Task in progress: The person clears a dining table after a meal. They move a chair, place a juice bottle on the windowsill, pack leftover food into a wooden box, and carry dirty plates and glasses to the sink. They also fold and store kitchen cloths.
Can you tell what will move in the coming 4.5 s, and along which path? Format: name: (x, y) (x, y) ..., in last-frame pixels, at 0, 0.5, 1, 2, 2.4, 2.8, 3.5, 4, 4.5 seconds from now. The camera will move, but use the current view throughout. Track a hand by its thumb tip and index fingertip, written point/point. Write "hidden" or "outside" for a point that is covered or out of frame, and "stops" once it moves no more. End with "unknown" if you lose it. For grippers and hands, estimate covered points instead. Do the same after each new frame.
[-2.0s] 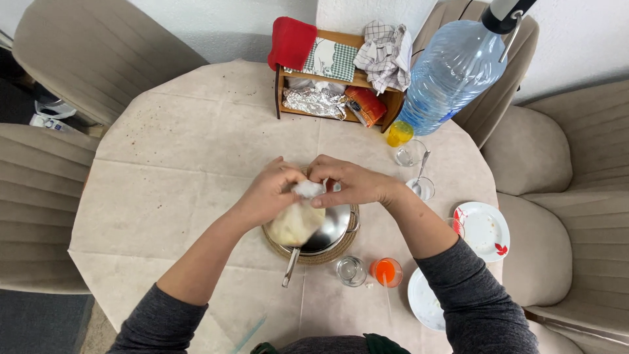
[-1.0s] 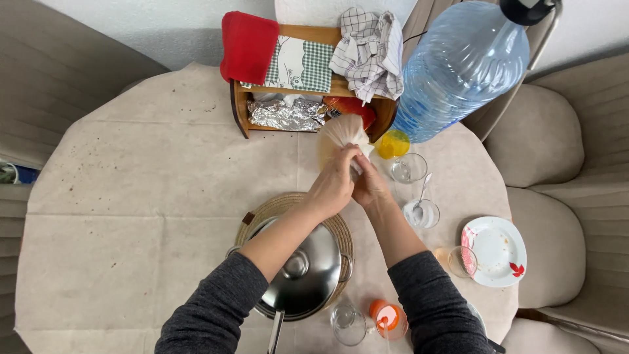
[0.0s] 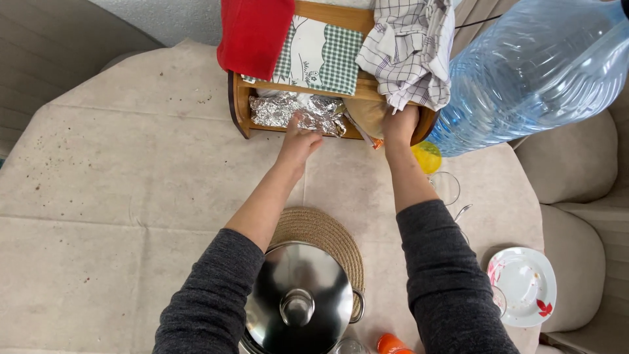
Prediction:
bread in a clear plastic bag: (368, 117) (384, 111) hidden hidden hidden hidden hidden hidden hidden
wooden bread box roll-top lid: (339, 92) (339, 92) (332, 93) (335, 117) (329, 118) (329, 118) (279, 297) stops
white checked kitchen towel: (408, 51) (408, 51) (408, 51) (408, 51) (408, 51) (408, 51) (408, 51) (374, 117) (264, 218)
left hand: (320, 136)/(300, 116) (321, 130)/(298, 112) (321, 128)/(300, 112) (315, 117)/(300, 115) (306, 106)/(291, 109) (305, 120)/(288, 115) (303, 153)/(298, 158) (346, 149)/(325, 123) (265, 222)/(258, 191)
right hand: (386, 108)/(400, 103) (375, 137)/(391, 130) (360, 89)/(362, 76) (397, 131)/(380, 137) (379, 121)/(379, 124) (365, 135)/(371, 136) (414, 74)/(450, 53) (331, 105)/(317, 96) (291, 162)/(304, 144)

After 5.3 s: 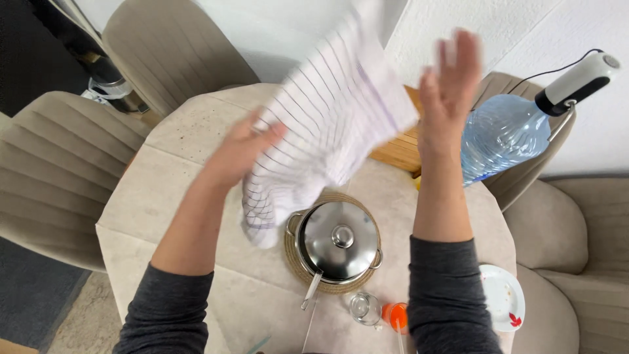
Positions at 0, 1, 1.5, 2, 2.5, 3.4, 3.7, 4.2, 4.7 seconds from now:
white checked kitchen towel: (319, 133) (264, 209) (275, 204) (261, 169) (258, 211) (241, 228) (244, 225) (246, 240) (264, 197)
left hand: (284, 126)/(263, 106) (173, 220)/(203, 202) (139, 222)/(189, 207) (150, 184)/(136, 181) (145, 240)/(135, 233) (241, 234)/(235, 214) (229, 238)/(223, 224) (173, 205)/(204, 180) (161, 214)/(197, 186)
right hand: (428, 74)/(474, 38) (289, 151)/(288, 164) (352, 123)/(351, 127) (356, 113)/(369, 100) (361, 161)/(362, 154) (276, 208)/(268, 190) (272, 221)/(268, 182) (253, 207)/(252, 203) (299, 174)/(295, 162)

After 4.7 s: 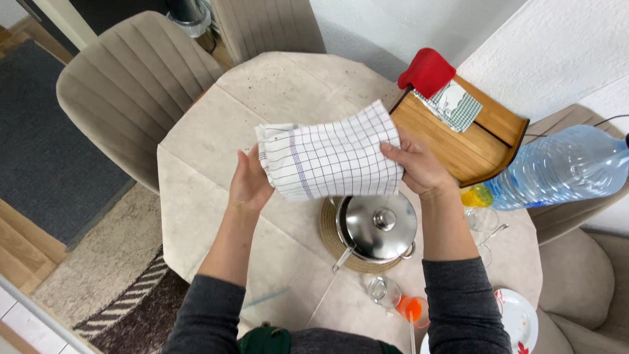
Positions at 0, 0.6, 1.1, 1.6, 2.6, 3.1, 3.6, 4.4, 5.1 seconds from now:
white checked kitchen towel: (332, 157) (347, 163) (358, 181) (360, 174) (427, 168) (456, 181) (475, 113) (478, 98) (458, 90)
red cloth: (427, 72) (427, 72) (427, 72) (427, 72) (427, 72) (432, 72) (414, 55) (391, 84) (389, 86)
left hand: (240, 145)/(270, 131) (312, 166)/(299, 152) (330, 180)/(334, 166) (325, 142)/(359, 151) (431, 154)/(416, 134) (416, 109)/(429, 94) (405, 48)/(410, 44) (385, 66)/(388, 67) (383, 61)/(381, 66)
right hand: (377, 143)/(374, 131) (392, 152)/(408, 136) (379, 190)/(379, 168) (371, 159)/(374, 151) (435, 164)/(439, 158) (466, 173)/(466, 176) (490, 113)/(484, 115) (489, 93)/(497, 95) (480, 84)/(494, 83)

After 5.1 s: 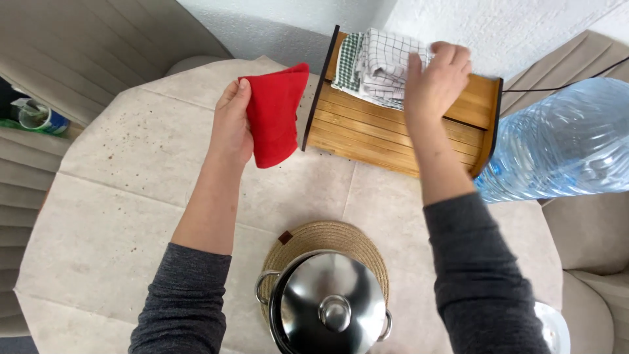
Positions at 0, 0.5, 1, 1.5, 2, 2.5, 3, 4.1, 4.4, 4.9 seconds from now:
red cloth: (275, 113) (328, 127) (327, 162) (298, 230) (309, 341) outside outside hidden outside outside
left hand: (246, 80)/(248, 90) (291, 171)/(301, 174) (289, 155)/(288, 151) (272, 246)/(257, 189) (272, 325)/(268, 301) outside outside outside outside outside
right hand: (417, 52)/(436, 47) (344, 117)/(339, 119) (358, 152)/(353, 143) (334, 241)/(340, 188) (351, 332)/(357, 329) outside outside outside outside outside

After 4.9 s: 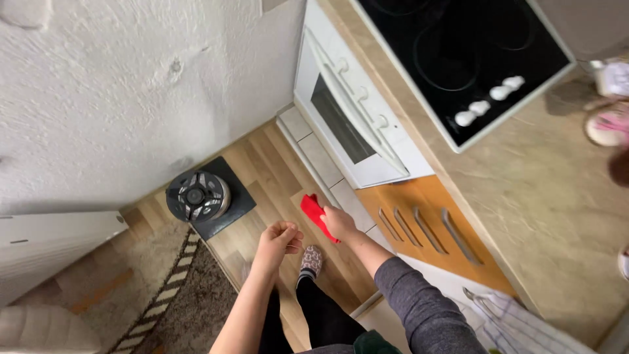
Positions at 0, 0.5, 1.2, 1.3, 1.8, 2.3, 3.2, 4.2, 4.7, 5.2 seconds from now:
red cloth: (316, 214) (308, 157) (309, 140) (310, 141) (311, 160) (284, 119) (307, 143) (302, 127) (302, 127) hidden
wooden utensil drawer: (324, 146) (324, 146) (322, 136) (324, 137) (327, 156) (308, 153) (308, 153) (306, 144) (312, 142) (321, 138)
left hand: (295, 226)/(297, 228) (301, 195)/(302, 198) (309, 207)/(307, 206) (307, 205)/(306, 206) (305, 204)/(303, 205) (304, 206)/(303, 207) (307, 206)/(305, 208) (308, 205)/(306, 207) (308, 207)/(307, 208) (284, 189)/(281, 189)
right hand: (320, 216)/(325, 215) (334, 190)/(334, 191) (341, 175)/(341, 172) (336, 175)/(340, 173) (324, 193)/(327, 194) (310, 174)/(312, 176) (331, 186)/(335, 182) (312, 187)/(321, 178) (334, 179)/(340, 174) (331, 189)/(334, 189)

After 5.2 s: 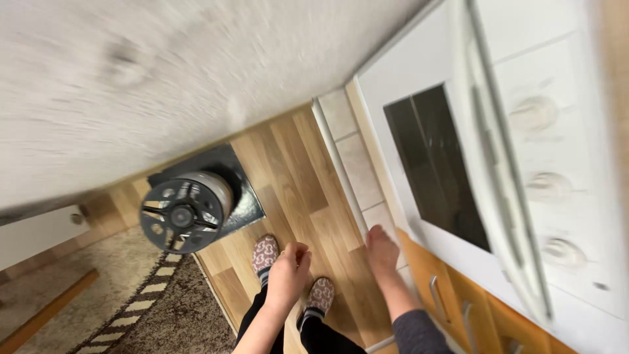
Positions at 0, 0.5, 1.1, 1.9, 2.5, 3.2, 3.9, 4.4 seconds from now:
left hand: (308, 256)/(304, 253) (249, 289)/(245, 286) outside unknown
right hand: (369, 235)/(374, 237) (329, 235)/(340, 233) outside outside outside outside outside outside

